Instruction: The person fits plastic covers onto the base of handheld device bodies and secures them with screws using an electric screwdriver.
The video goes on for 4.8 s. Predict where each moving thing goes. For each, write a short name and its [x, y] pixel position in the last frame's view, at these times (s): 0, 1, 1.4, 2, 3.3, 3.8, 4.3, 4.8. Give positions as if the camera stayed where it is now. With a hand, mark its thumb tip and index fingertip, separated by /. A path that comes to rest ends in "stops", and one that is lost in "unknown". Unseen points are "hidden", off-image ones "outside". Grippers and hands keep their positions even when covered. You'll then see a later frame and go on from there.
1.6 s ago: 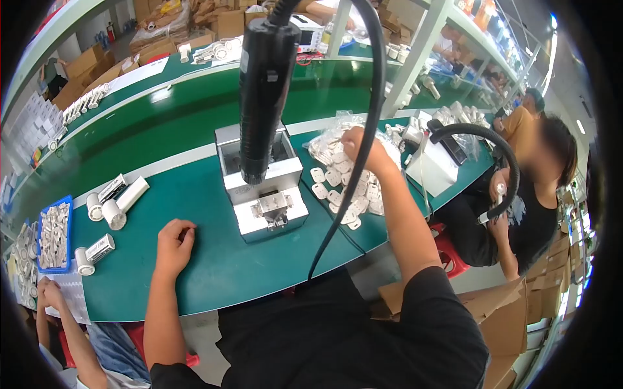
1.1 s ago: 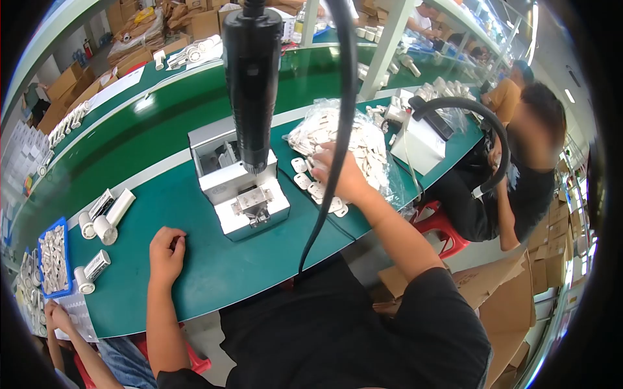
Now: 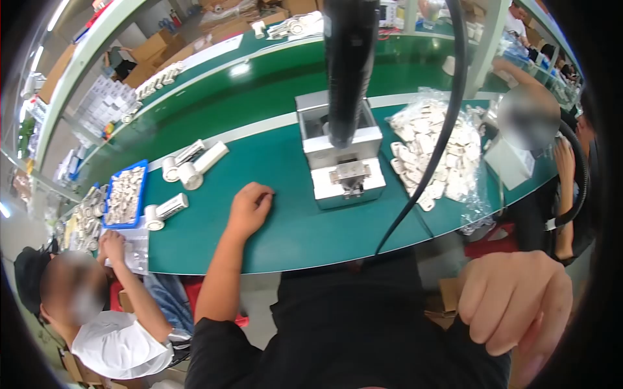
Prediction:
white handheld device body: [451, 66] [451, 66] [451, 66] [451, 66] [434, 49] [464, 216] [387, 236] [361, 224]

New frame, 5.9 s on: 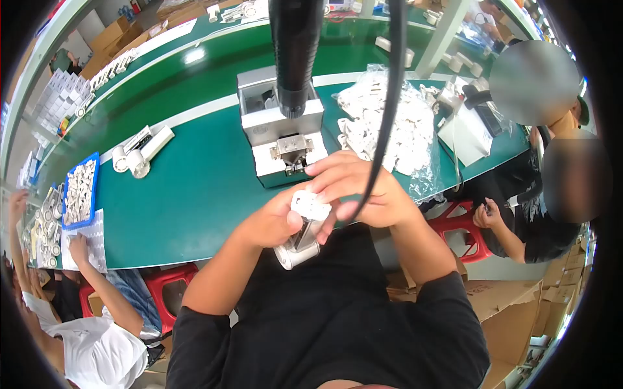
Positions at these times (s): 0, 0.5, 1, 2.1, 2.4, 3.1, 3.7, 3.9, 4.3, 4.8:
black electric screwdriver: [295, 49] [295, 49] [295, 49] [308, 86] [313, 76] [300, 70] [327, 70] [317, 85] [316, 72] [290, 74]
white handheld device body: [302, 236] [295, 234] [315, 240] [250, 192] [249, 194] [258, 192] [257, 197] [246, 199] [243, 198] [253, 191]
white plastic base cover: [311, 204] [290, 211] [281, 219] [250, 181] [252, 182] [264, 181] [256, 184] [247, 185] [247, 185] [262, 180]
left hand: [292, 218]/[335, 200] [293, 230]/[310, 187] [249, 236]/[287, 197] [265, 200]/[255, 164] [269, 199]/[259, 163] [287, 193]/[270, 162] [270, 197]/[263, 163] [261, 200]/[258, 164] [266, 198]/[262, 165] [285, 194]/[270, 164]
right hand: [332, 207]/[327, 199] [317, 214]/[304, 207] [299, 211]/[294, 214] [273, 120]/[277, 89] [275, 112]/[279, 77] [241, 95]/[251, 48] [287, 94]/[293, 57] [279, 112]/[285, 80] [266, 102]/[269, 59] [247, 85]/[246, 39]

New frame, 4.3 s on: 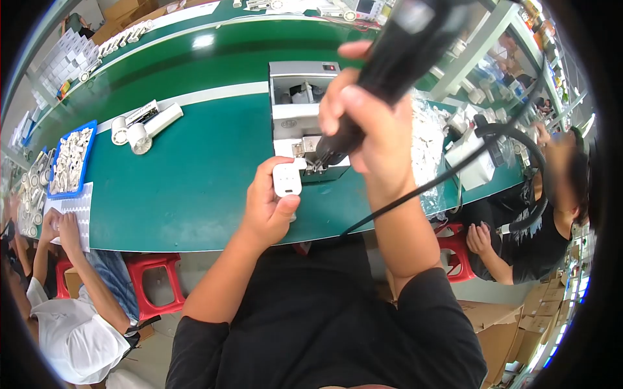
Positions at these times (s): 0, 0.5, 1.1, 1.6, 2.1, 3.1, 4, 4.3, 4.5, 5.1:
black electric screwdriver: [385, 80] [365, 75] [414, 87] [368, 42] stops
white handheld device body: [288, 194] [296, 187] [169, 180] [111, 185] [116, 181] [116, 181] hidden hidden hidden hidden
white plastic base cover: [286, 180] [299, 177] [183, 167] [131, 170] [135, 171] hidden hidden hidden hidden hidden
white handheld device body: [409, 71] [409, 71] [409, 71] [409, 71] [409, 71] hidden [257, 218] [264, 214] [270, 213] [286, 213]
white plastic base cover: hidden hidden hidden [383, 188] [383, 188] [383, 188] [383, 188] [384, 191] [383, 191] [377, 153]
left hand: [296, 197]/[288, 160] [312, 195]/[297, 161] [202, 180]/[190, 155] [140, 171]/[136, 157] [229, 124]/[232, 121] [238, 132]/[241, 131] [296, 245]/[266, 185] [296, 226]/[286, 175] [302, 230]/[297, 177] [292, 207]/[314, 176]
right hand: [336, 96]/[340, 53] [336, 73]/[327, 26] [414, 127]/[390, 62] [341, 217]/[339, 209] [354, 190]/[356, 189] [362, 54]/[368, 41] [394, 186]/[390, 172] [392, 195]/[389, 188] [393, 196]/[386, 185] [375, 165]/[373, 157]

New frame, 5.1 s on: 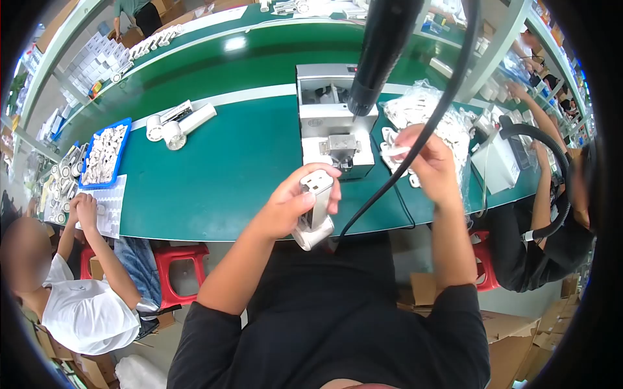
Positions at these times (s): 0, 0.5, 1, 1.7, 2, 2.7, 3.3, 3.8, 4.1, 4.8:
black electric screwdriver: [380, 49] [380, 49] [381, 68] [409, 73] [403, 74] [378, 92] [427, 76] [416, 77] [440, 79] [367, 28]
white handheld device body: [314, 211] [314, 220] [305, 208] [310, 197] [315, 199] [312, 199] [320, 201] [318, 201] [188, 138] [164, 172]
white plastic base cover: [398, 152] [317, 192] [306, 194] [313, 184] [314, 185] [312, 185] [321, 186] [323, 186] [205, 140] [181, 161]
left hand: [313, 197]/[337, 172] [312, 205]/[325, 168] [309, 209]/[301, 170] [319, 198]/[309, 163] [321, 198]/[310, 164] [319, 199]/[308, 164] [329, 200]/[318, 164] [331, 201]/[320, 167] [213, 153]/[203, 132] [179, 165]/[167, 141]
right hand: [395, 162]/[393, 154] [349, 189]/[342, 162] [338, 79]/[349, 56] [340, 88]/[343, 28] [321, 108]/[322, 47] [336, 115]/[342, 80] [347, 91]/[353, 38] [346, 101]/[344, 42] [446, 125]/[411, 48] [411, 178]/[410, 170]

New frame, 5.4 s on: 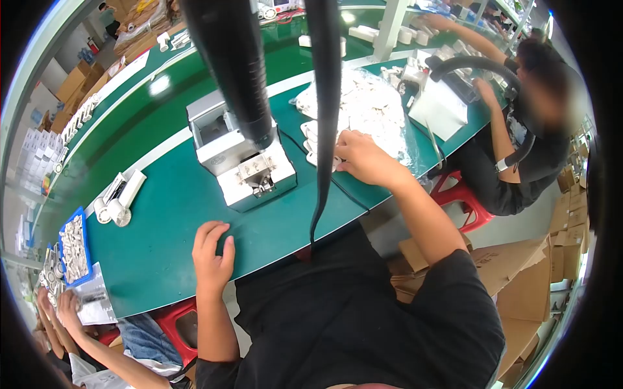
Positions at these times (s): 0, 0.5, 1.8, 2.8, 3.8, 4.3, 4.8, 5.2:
black electric screwdriver: [234, 63] [234, 63] [234, 63] [234, 63] [234, 63] [234, 63] [276, 85] [290, 95]
white handheld device body: [325, 44] [325, 44] [325, 44] [355, 105] [261, 226] [243, 233] stops
white plastic base cover: hidden [344, 175] [340, 171] [340, 171] [273, 193] [233, 227] [220, 227] [229, 224]
left hand: [225, 240]/[223, 229] [227, 239]/[225, 230] [234, 242]/[231, 231] [240, 235]/[233, 217] [277, 240]/[237, 198] [240, 243]/[223, 208] [224, 245]/[211, 207] [233, 240]/[220, 204]
right hand: [341, 169]/[333, 157] [346, 167]/[338, 156] [274, 64]/[266, 58] [374, 85]/[368, 76] [276, 191]/[263, 175] [235, 157]/[246, 115] [206, 132]/[207, 106] [205, 164]/[198, 113]

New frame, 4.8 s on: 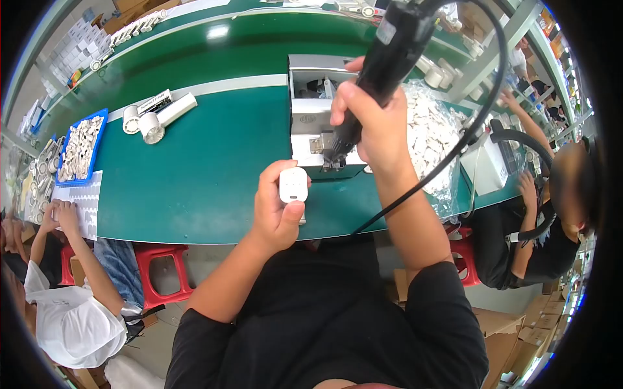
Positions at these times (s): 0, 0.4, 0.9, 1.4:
black electric screwdriver: [378, 80] [395, 94] [434, 84] [429, 78]
white handheld device body: [296, 199] [300, 197] [311, 198] [311, 198]
white plastic base cover: [293, 185] [303, 185] [317, 187] [313, 186]
left hand: [300, 204]/[292, 161] [309, 203]/[300, 162] [327, 204]/[314, 163] [327, 203]/[312, 161]
right hand: [343, 88]/[346, 65] [350, 116]/[351, 67] [378, 107]/[366, 30] [363, 105]/[362, 36]

